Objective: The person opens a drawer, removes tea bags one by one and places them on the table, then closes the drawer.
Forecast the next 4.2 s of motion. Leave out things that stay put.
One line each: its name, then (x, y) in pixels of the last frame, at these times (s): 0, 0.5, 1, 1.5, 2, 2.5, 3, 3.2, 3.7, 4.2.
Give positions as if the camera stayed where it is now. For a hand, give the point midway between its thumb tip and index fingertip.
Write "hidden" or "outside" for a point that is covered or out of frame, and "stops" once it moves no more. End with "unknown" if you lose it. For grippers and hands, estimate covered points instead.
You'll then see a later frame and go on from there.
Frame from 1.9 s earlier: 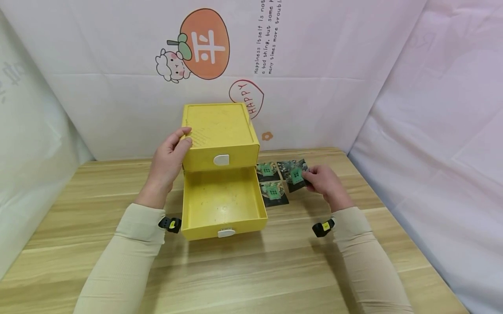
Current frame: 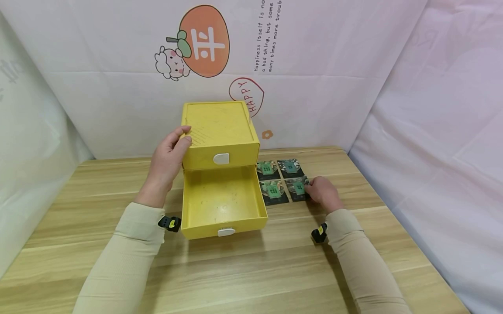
right hand: (315, 191) (315, 192) (314, 192) (312, 186) (313, 185) (313, 181) (305, 172) (302, 168) (291, 162) (276, 166)

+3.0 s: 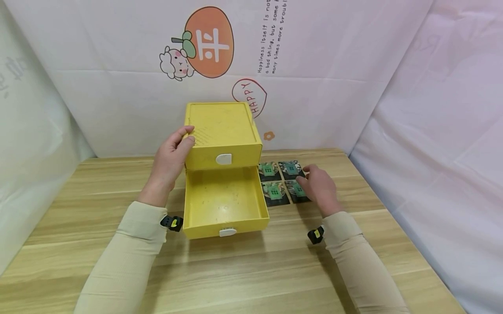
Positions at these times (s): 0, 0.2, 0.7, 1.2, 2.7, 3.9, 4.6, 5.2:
right hand: (307, 174) (303, 170) (293, 163) (278, 167) (231, 217) (230, 228) (231, 225) (229, 215)

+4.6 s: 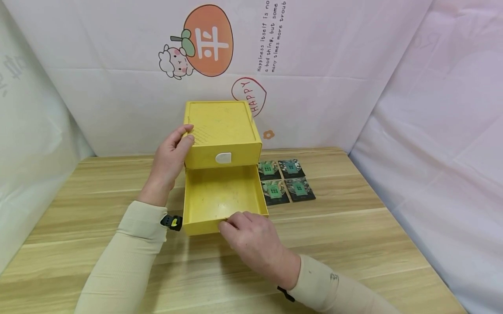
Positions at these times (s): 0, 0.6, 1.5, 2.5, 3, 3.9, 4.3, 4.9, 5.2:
yellow drawer with white handle: (225, 201) (225, 196) (224, 189) (223, 183) (223, 180) stops
right hand: (231, 224) (229, 215) (228, 202) (227, 187) (227, 179) (226, 175) stops

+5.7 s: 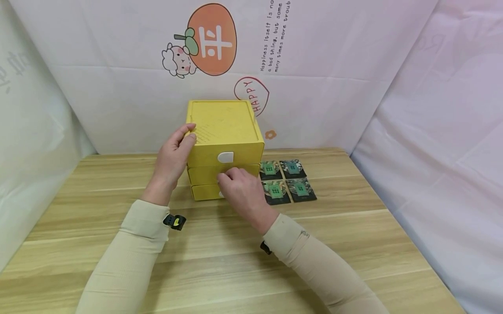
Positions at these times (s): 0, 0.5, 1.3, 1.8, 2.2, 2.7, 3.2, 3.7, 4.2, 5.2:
yellow drawer with white handle: (220, 192) (220, 192) (223, 191) (223, 192) (223, 192) (224, 194) (225, 198) (226, 200) (226, 202) (226, 209)
right hand: (228, 178) (230, 188) (230, 190) (230, 192) (231, 192) (232, 195) (233, 201) (235, 205) (234, 210) (237, 225)

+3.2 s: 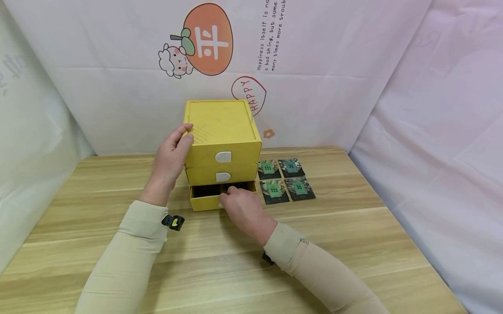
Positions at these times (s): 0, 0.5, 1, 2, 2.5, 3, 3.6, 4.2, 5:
yellow drawer with white handle: (223, 197) (224, 199) (224, 202) (224, 208) (225, 212) (225, 214) (225, 217) stops
right hand: (231, 200) (233, 204) (232, 210) (235, 225) (236, 230) (237, 236) (235, 241) (235, 244) (234, 245)

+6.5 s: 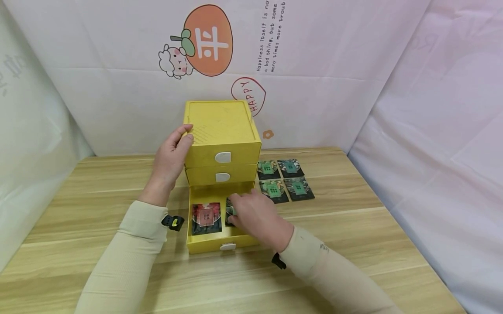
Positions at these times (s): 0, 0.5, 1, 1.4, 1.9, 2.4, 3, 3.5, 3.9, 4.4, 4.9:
green and black tea bag: (230, 212) (230, 212) (232, 210) (231, 210) (230, 214) (232, 217) (234, 218) (237, 212) (241, 209) (252, 205) (265, 200)
right hand: (236, 213) (238, 214) (239, 216) (238, 216) (237, 218) (239, 218) (238, 213) (239, 206) (240, 202) (250, 193) (265, 189)

